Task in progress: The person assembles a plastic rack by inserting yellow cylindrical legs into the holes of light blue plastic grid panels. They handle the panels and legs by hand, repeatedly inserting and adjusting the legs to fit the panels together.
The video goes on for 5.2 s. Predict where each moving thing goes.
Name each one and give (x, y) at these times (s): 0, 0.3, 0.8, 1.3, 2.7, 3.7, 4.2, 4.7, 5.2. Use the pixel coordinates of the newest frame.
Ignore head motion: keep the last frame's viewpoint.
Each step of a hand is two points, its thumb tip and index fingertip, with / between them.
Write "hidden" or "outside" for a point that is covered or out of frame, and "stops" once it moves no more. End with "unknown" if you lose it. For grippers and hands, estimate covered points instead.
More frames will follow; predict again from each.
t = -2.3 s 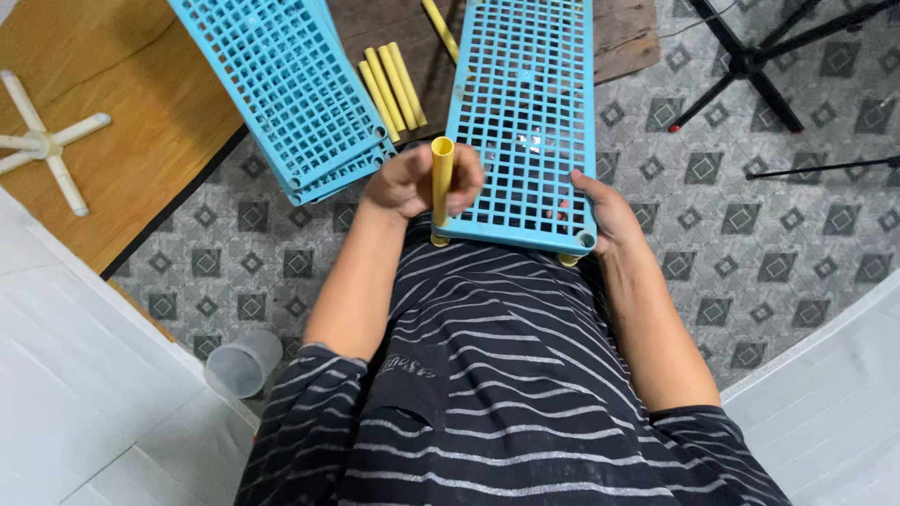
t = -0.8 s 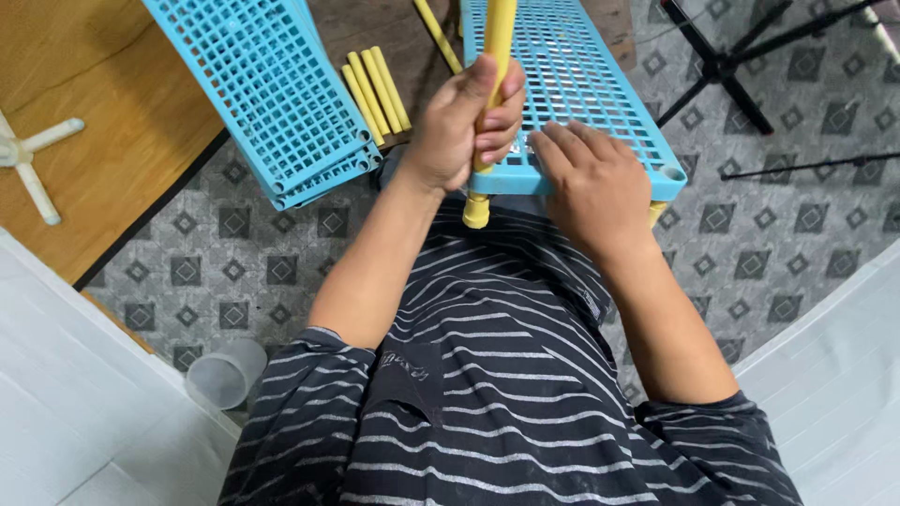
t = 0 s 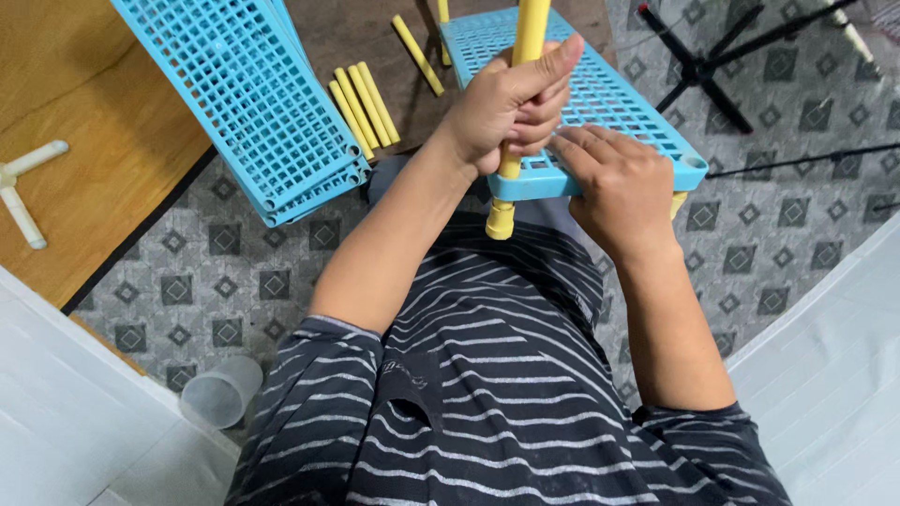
light blue grid panel with yellow feet: (560, 87) (554, 100) (544, 107) (523, 112) (527, 105) (528, 103) (525, 101) (536, 106) (524, 96)
yellow plastic tube: hidden (474, 150) (403, 275) (399, 255) (375, 218) (369, 206) (417, 202) (460, 153) (396, 144)
left hand: (566, 45)/(532, 101) (577, 98)/(557, 146) (540, 158)/(542, 156) (477, 188)/(452, 142) (497, 171)/(467, 142) (497, 155)/(470, 133) (499, 158)/(471, 128) (494, 164)/(464, 133) (497, 169)/(501, 161)
right hand: (582, 176)/(557, 144) (581, 208)/(555, 171) (542, 169)/(539, 136) (528, 181)/(491, 175) (469, 184)/(492, 199) (491, 177)/(498, 156) (510, 193)/(537, 184) (564, 87)/(588, 113) (528, 74)/(505, 84)

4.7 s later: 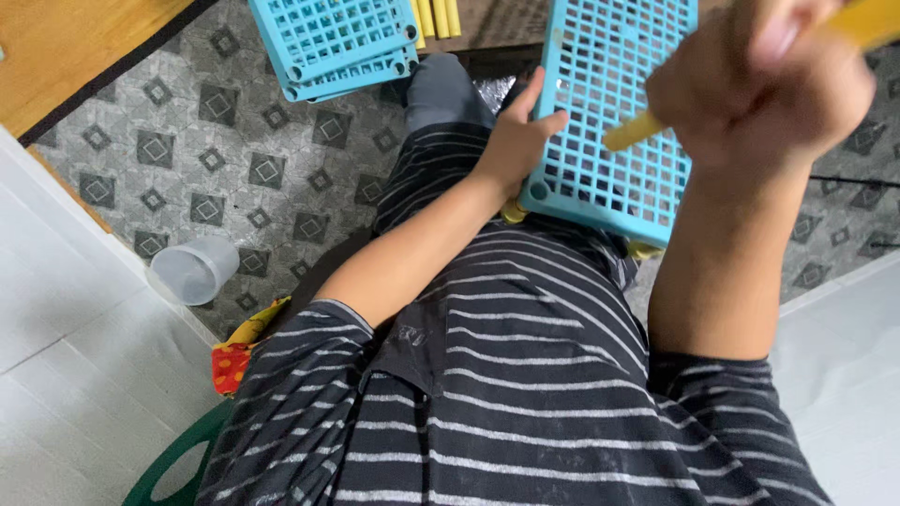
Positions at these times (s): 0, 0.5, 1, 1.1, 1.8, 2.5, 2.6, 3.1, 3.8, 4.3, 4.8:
light blue grid panel with yellow feet: (626, 67) (618, 50) (618, 50) (618, 50) (653, 28) (717, 14) (723, 12) (630, 30) (692, 44) (736, 139) (635, 147)
yellow plastic tube: (745, 77) (661, 67) outside outside (490, 103) stops
yellow plastic tube: hidden hidden hidden hidden hidden hidden hidden hidden outside (473, 16) (461, 151)
yellow plastic tube: hidden hidden hidden hidden hidden hidden hidden outside (732, 114) (644, 157) (604, 229)
short yellow plastic foot: hidden hidden hidden hidden hidden hidden hidden hidden (478, 129) (559, 280) (558, 285)
left hand: (563, 118)/(539, 69) (583, 124)/(584, 118) (469, 11)/(457, 24) outside/(443, 8) (532, 113)/(548, 111) outside outside outside (631, 103)/(627, 48) (545, 158)/(553, 119) (450, 233)/(455, 208)
right hand: (752, 47)/(750, 95) (686, 17)/(643, 21) (715, 145)/(737, 129) (720, 154)/(739, 142) (674, 156)/(662, 150) (768, 209)/(784, 168) (772, 203)/(790, 167) (763, 174)/(792, 158) (611, 196)/(718, 76) (610, 176)/(592, 173) (582, 213)/(575, 238)

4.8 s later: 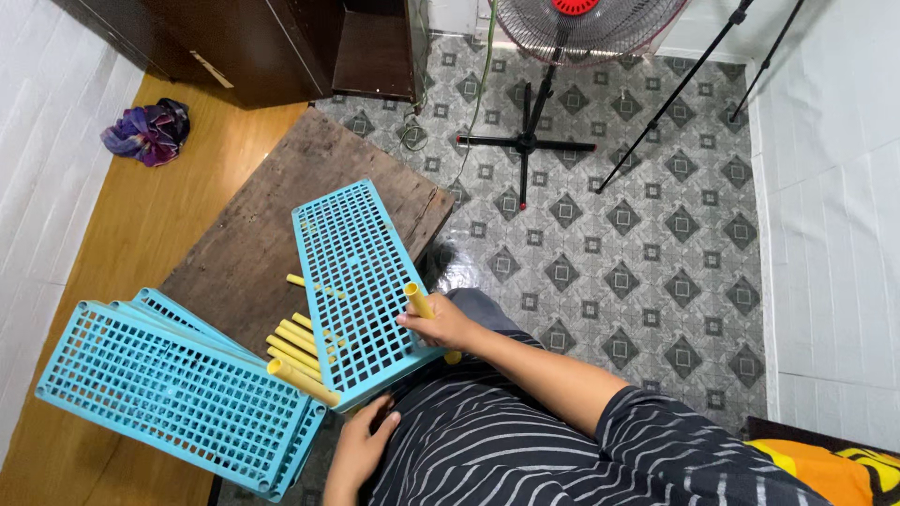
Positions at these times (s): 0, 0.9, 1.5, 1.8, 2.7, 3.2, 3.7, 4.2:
yellow plastic tube: (304, 382) (333, 355) (347, 327) (360, 332) (365, 339) (353, 331) (382, 352) (381, 361)
yellow plastic tube: (422, 309) (454, 268) (446, 237) (463, 243) (472, 254) (468, 249) (474, 286) (486, 278)
short yellow plastic foot: (451, 357) (466, 332) (465, 307) (476, 315) (480, 319) (474, 319) (477, 330) (480, 340)
left hand: (394, 416)/(386, 401) (356, 368)/(361, 357) (358, 311)/(364, 342) (369, 318)/(372, 344) (377, 315)/(391, 329) (341, 332)/(371, 325) (386, 351)/(384, 344) (386, 358)/(396, 348)
right hand: (399, 321)/(420, 331) (430, 274)/(442, 281) (441, 328)/(443, 288) (432, 346)/(404, 329) (429, 347)/(397, 332) (422, 347)/(391, 330) (390, 346)/(376, 338) (361, 354)/(367, 359)

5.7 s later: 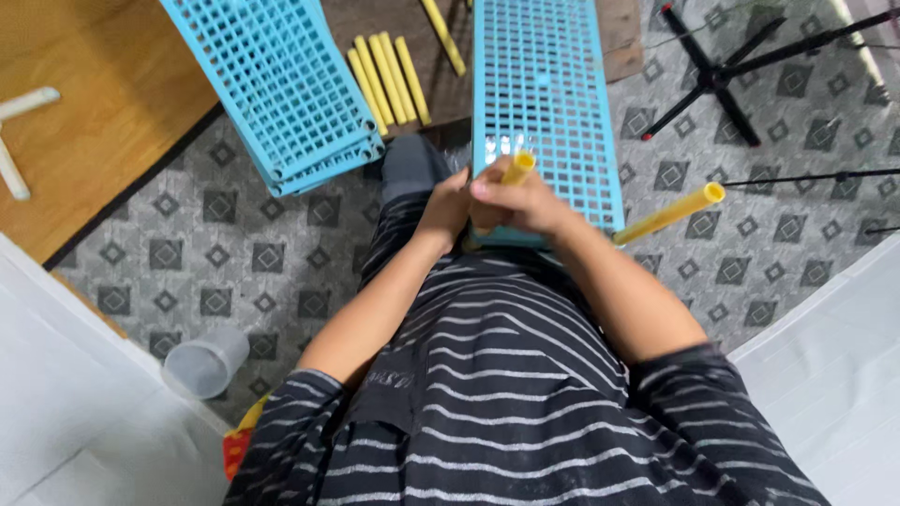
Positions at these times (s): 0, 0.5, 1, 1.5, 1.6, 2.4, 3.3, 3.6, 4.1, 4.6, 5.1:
yellow plastic tube: (502, 194) (527, 151) (518, 142) (579, 87) (558, 110) (425, 101) stops
yellow plastic tube: (667, 215) (680, 191) (690, 173) (676, 188) (662, 199) (637, 192) (634, 208) (633, 214) (635, 192) (636, 190) (640, 199)
short yellow plastic foot: hidden (591, 232) (599, 225) (588, 234) (579, 240) hidden hidden (572, 242) stops
left hand: (482, 175)/(493, 167) (490, 137)/(502, 133) (492, 127)/(508, 128) (484, 143)/(495, 136) (482, 144)/(493, 140) (427, 98)/(441, 105) (467, 151)/(469, 153) (487, 172)/(473, 147) (476, 159)/(472, 143) (476, 161)/(470, 139) (481, 166)/(468, 146)
right hand: (479, 179)/(487, 200) (485, 142)/(491, 165) (498, 139)/(492, 148) (569, 96)/(568, 89) (553, 120)/(551, 99) (486, 215)/(494, 159) (632, 203)/(652, 181) (631, 183)/(615, 211) (614, 181)/(619, 185) (614, 182)/(621, 200) (615, 178)/(615, 209)

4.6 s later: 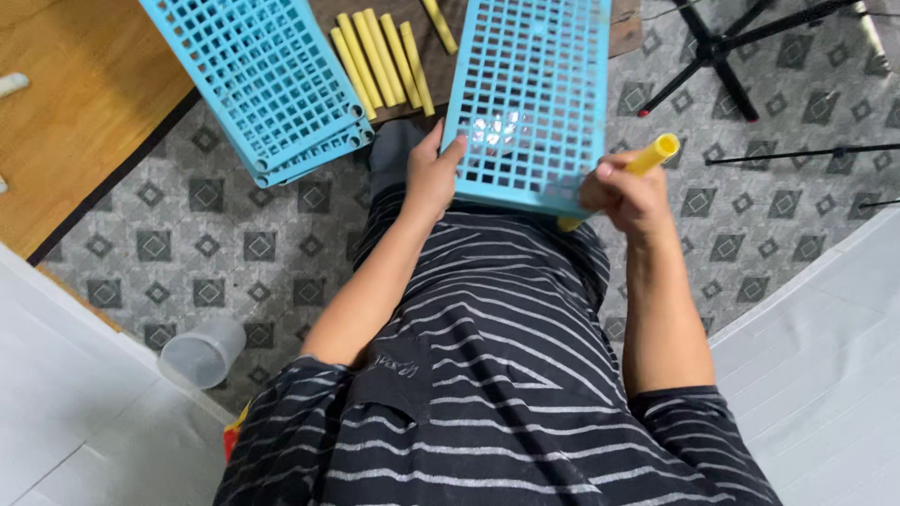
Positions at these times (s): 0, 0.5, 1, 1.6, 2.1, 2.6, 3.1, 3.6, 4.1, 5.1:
light blue grid panel with yellow feet: (536, 45) (538, 49) (541, 46) (534, 53) (534, 58) (532, 63) (541, 68) (530, 66) (544, 77) (542, 38)
yellow plastic tube: (630, 171) (633, 181) (642, 174) (644, 141) (640, 160) (648, 158) (669, 153) (650, 164) (674, 148) (398, 63)
short yellow plastic foot: (568, 222) (566, 224) (573, 218) (582, 210) (569, 224) (579, 218) (585, 221) (571, 214) (574, 233) (566, 217)
left hand: (463, 136)/(457, 111) (468, 141)/(455, 119) (474, 134)/(467, 118) (461, 127)/(463, 108) (461, 131)/(462, 110) (465, 130)/(466, 110) (464, 134)/(464, 112) (462, 128)/(444, 101) (467, 139)/(453, 112) (407, 40)/(410, 50)
right hand: (607, 163)/(613, 182) (608, 159)/(607, 191) (601, 165)/(624, 162) (615, 139)/(623, 151) (629, 149)/(625, 176) (612, 166)/(641, 156) (658, 162)/(650, 179) (636, 146)/(634, 151) (677, 151)/(664, 163) (566, 157)/(613, 112)

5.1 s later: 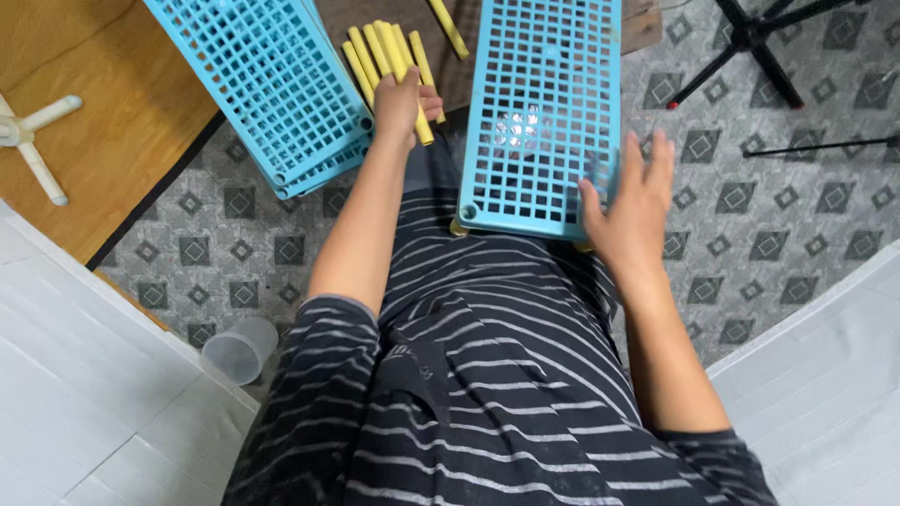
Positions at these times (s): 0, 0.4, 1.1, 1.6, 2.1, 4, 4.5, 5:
light blue grid panel with yellow feet: (548, 63) (533, 59) (555, 44) (630, 135) (692, 153) hidden hidden hidden
yellow plastic tube: (408, 87) (424, 62) (438, 45) stops
short yellow plastic foot: (582, 246) hidden hidden (733, 317) (818, 302) hidden (480, 143) (480, 143)
left hand: (414, 65)/(419, 73) (436, 61)/(433, 62) (447, 140)/(454, 129) (559, 198)/(498, 93) (757, 207)/(770, 152) unknown
right hand: (580, 184)/(629, 136) (566, 199)/(600, 169) (615, 195)/(582, 187) (713, 269)/(685, 212) (754, 232)/(741, 214) (488, 172)/(497, 158) (554, 279)/(564, 270) (564, 294)/(567, 295)

